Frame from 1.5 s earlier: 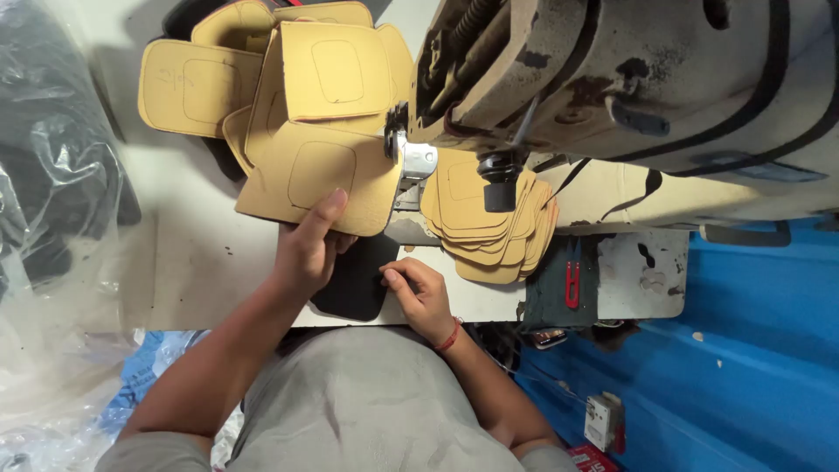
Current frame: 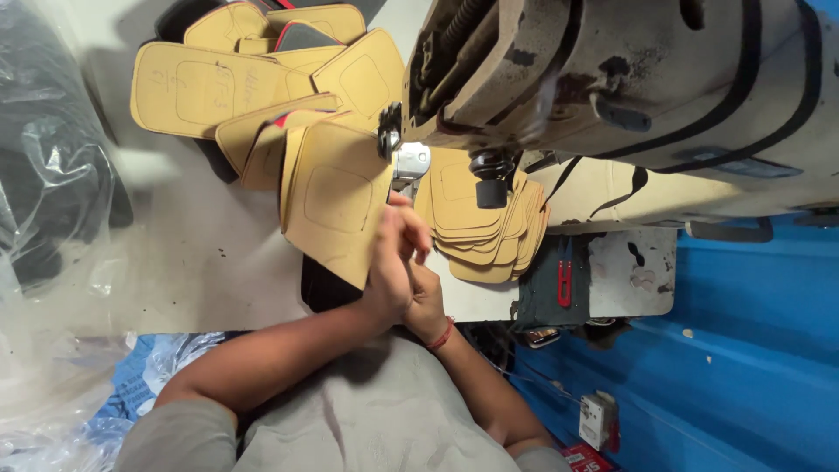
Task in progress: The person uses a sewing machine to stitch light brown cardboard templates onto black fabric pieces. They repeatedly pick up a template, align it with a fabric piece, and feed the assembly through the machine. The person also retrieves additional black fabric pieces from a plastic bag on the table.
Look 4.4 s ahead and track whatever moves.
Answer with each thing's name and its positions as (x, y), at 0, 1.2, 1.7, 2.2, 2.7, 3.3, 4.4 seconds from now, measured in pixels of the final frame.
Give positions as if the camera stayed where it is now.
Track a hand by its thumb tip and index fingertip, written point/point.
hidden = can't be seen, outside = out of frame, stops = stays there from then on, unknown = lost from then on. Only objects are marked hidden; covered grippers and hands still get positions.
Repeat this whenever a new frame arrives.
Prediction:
light brown cardboard template with black fabric backing: (336, 197) (349, 189) (344, 142) (337, 87) (329, 64) (309, 102) (309, 102)
light brown cardboard template: (461, 189) (461, 189) (461, 189) (461, 189) (461, 189) (446, 195) (365, 271)
black fabric piece: (330, 282) (330, 282) (330, 282) (330, 282) (330, 282) (330, 282) (351, 214)
left hand: (385, 214)/(413, 218) (343, 214)/(320, 175) (346, 170)/(317, 118) (334, 115)/(309, 56) (329, 94)/(292, 36) (326, 147)/(268, 91) (344, 250)/(359, 225)
right hand: (386, 285)/(384, 265) (391, 260)/(380, 270) (398, 219)/(384, 239) (613, 238)/(626, 225) (675, 231)/(699, 214) (449, 216)/(492, 182) (410, 283)/(412, 274)

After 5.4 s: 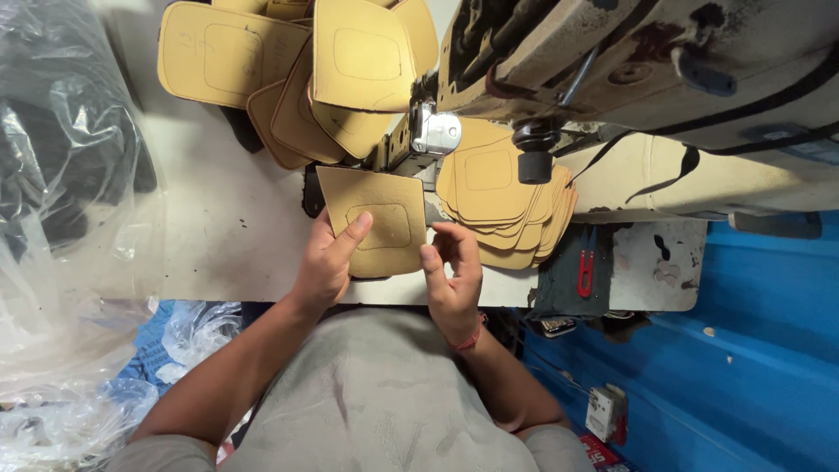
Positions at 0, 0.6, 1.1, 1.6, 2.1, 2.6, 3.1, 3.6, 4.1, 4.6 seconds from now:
light brown cardboard template: (374, 223) (373, 169) (369, 156) (372, 148) (364, 123) (366, 68) (342, 84) (340, 91) (344, 142) (350, 139)
dark sewing machine lever: (773, 226) (773, 226) (756, 225) (791, 225) stops
left hand: (364, 217)/(373, 193) (365, 161)/(368, 135) (361, 149)/(369, 119) (359, 153)/(361, 115) (356, 161)/(364, 140) (369, 115)/(378, 109) (371, 132)/(375, 119) (347, 112)/(358, 106) (348, 156)/(352, 150) (358, 158)/(371, 170)
right hand: (424, 247)/(437, 229) (435, 206)/(436, 193) (672, 216)/(729, 211) (417, 222)/(404, 210) (414, 198)/(391, 205) (417, 161)/(398, 171) (402, 222)/(390, 230) (405, 234)/(395, 241) stops

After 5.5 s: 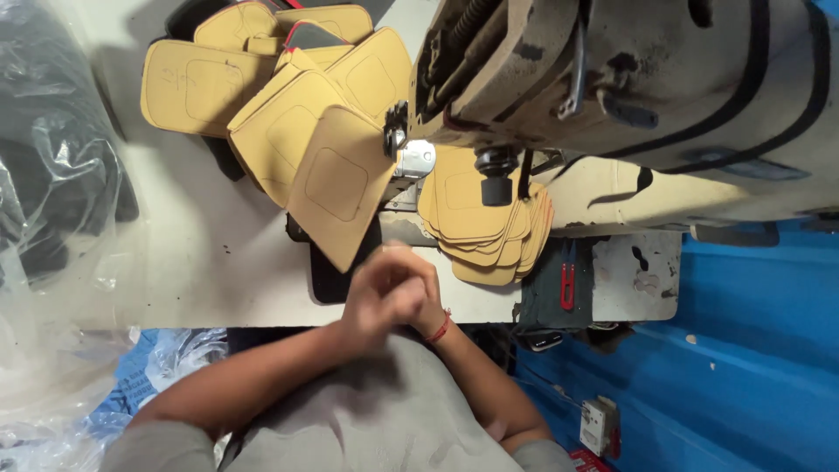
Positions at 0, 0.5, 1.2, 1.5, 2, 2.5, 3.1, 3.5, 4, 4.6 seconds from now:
light brown cardboard template: (338, 184) (343, 183) (351, 166) (350, 142) (340, 91) (341, 65) (325, 76) (326, 73) (295, 42) (284, 150)
dark sewing machine lever: (735, 236) (735, 236) (735, 236) (735, 236) (728, 220) (735, 226) (732, 223) (733, 220) (730, 235) (730, 235)
left hand: (417, 287)/(423, 275) (323, 181)/(293, 141) (356, 209)/(332, 161) (360, 186)/(334, 138) (347, 128)/(329, 79) (347, 114)/(327, 64) (311, 97)/(326, 94) (311, 91)/(324, 89) (283, 77)/(247, 38) (333, 264)/(302, 220)
right hand: (388, 266)/(381, 264) (368, 258)/(365, 242) (398, 237)/(384, 241) (402, 215)/(388, 221) (674, 211)/(695, 202) (668, 225)/(701, 215) (664, 215)/(701, 207) (660, 210)/(702, 204) (637, 219)/(676, 210) (459, 216)/(479, 195)

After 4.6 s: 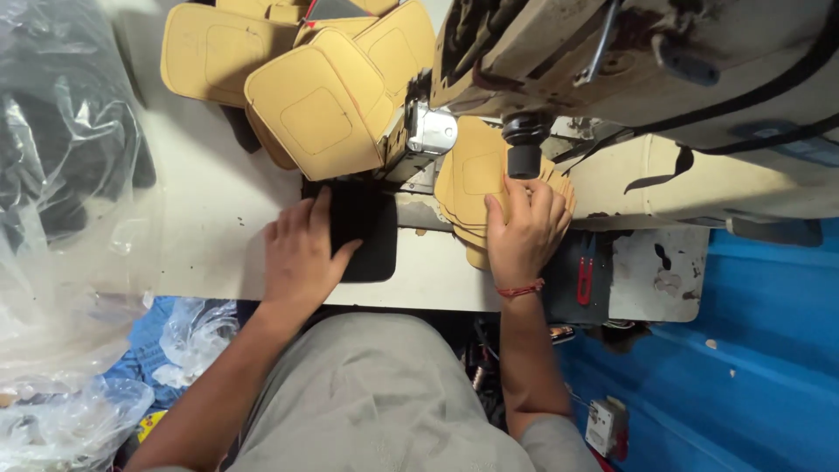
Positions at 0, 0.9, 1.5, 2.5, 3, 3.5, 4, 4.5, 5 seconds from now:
light brown cardboard template: (485, 173) (401, 263) (374, 243) (371, 152) (369, 147) (370, 142) (369, 141) (370, 121) (371, 74)
black fabric piece: (361, 233) (389, 206) hidden hidden hidden hidden (371, 219) (367, 203) hidden
dark sewing machine lever: (773, 233) (773, 233) (773, 233) (773, 233) (792, 221) stops
left hand: (354, 242)/(326, 194) (363, 231)/(385, 215) (356, 227)/(369, 207) (355, 130)/(371, 110) (354, 126)/(366, 104) (361, 186)/(361, 128) (359, 188)/(368, 184) (361, 170)/(373, 171) (365, 118)/(379, 117)
right hand: (485, 201)/(509, 180) (435, 271)/(436, 264) (420, 271)/(427, 255) (622, 223)/(636, 212) (701, 213)/(755, 209) (419, 225)/(413, 205) (411, 225)/(396, 219) (415, 204)/(399, 202) (422, 167)/(405, 178)

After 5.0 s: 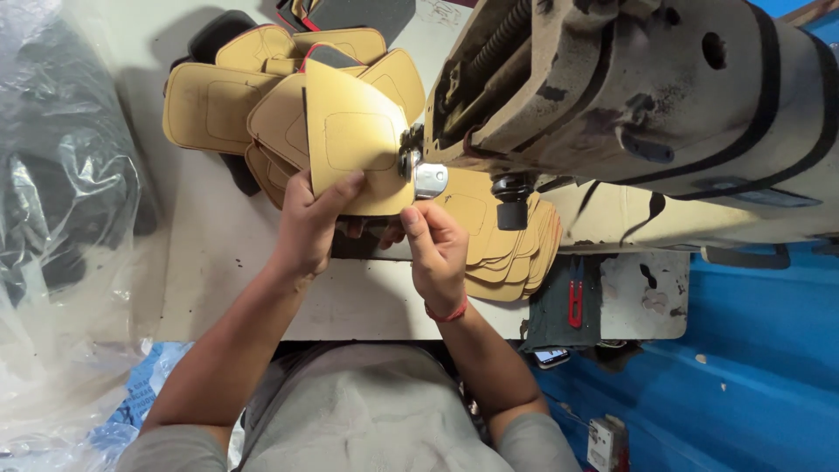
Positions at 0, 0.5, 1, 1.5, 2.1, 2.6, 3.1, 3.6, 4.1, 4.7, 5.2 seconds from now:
light brown cardboard template: (358, 142) (347, 152) (339, 179) (331, 190) (342, 175) (351, 179) (380, 198) (368, 210) (365, 207) (364, 158) (365, 111)
black fabric piece: hidden hidden hidden (289, 230) (304, 229) (318, 244) hidden hidden hidden hidden hidden
left hand: (354, 175)/(367, 171) (352, 166)/(358, 162) (337, 186)/(355, 175) (353, 211)/(354, 202) (367, 184)/(374, 187) (343, 188)/(377, 200) (368, 291)/(364, 275) (371, 221)/(337, 177) (357, 231)/(333, 192) (371, 193)/(342, 145) (374, 147)/(344, 95)
right hand: (409, 214)/(394, 224) (395, 258)/(383, 263) (397, 270)/(388, 274) (393, 275)/(387, 278) (390, 277)/(387, 277) (390, 277)/(389, 274) (398, 279)/(390, 275) (399, 280)/(390, 270) (403, 277)/(393, 277) (409, 234)/(394, 248) (593, 264)/(591, 245)

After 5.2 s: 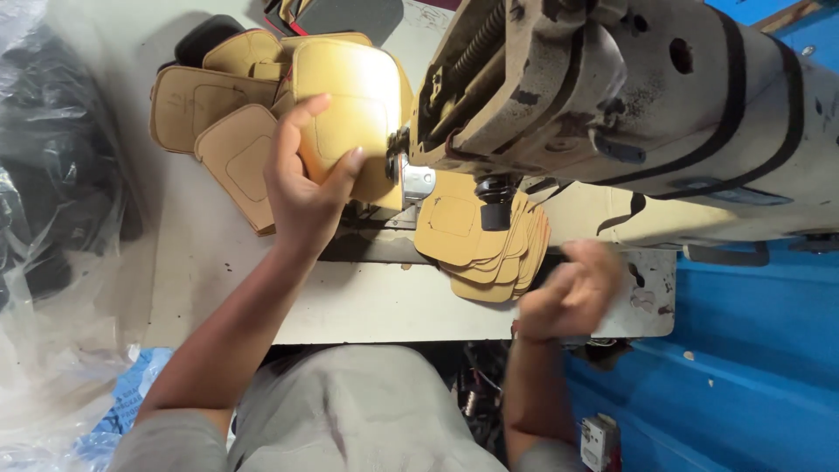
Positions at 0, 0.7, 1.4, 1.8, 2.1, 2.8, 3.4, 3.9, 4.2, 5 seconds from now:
light brown cardboard template: (240, 160) (240, 160) (245, 146) (239, 190) stops
light brown cardboard template: (349, 118) (351, 96) (390, 139) stops
clear plastic bag: (66, 197) (66, 197) (66, 197) (66, 197) outside (90, 286) (106, 275) (98, 257) (104, 254) (110, 266)
stack of black fabric pieces: hidden hidden (66, 213) (66, 213) (66, 213) (66, 213) (66, 213) (152, 197) (167, 190) (74, 230)
dark sewing machine lever: (725, 254) (732, 251) (702, 277) hidden hidden hidden hidden hidden hidden hidden
left hand: (358, 153)/(327, 103) (350, 135)/(317, 80) (335, 223)/(292, 150) outside (150, 250)/(110, 197) outside (230, 367)/(232, 339) (101, 266)/outside (128, 224)/(16, 192) outside
right hand: (576, 267)/(574, 248) (665, 244)/(689, 236) (658, 254)/(707, 249) (419, 296)/(440, 281) (188, 366)/(174, 300) (128, 263)/(151, 195) (239, 146)/(202, 148) (229, 171)/(235, 147) (233, 174)/(234, 150) (222, 182)/(216, 153)

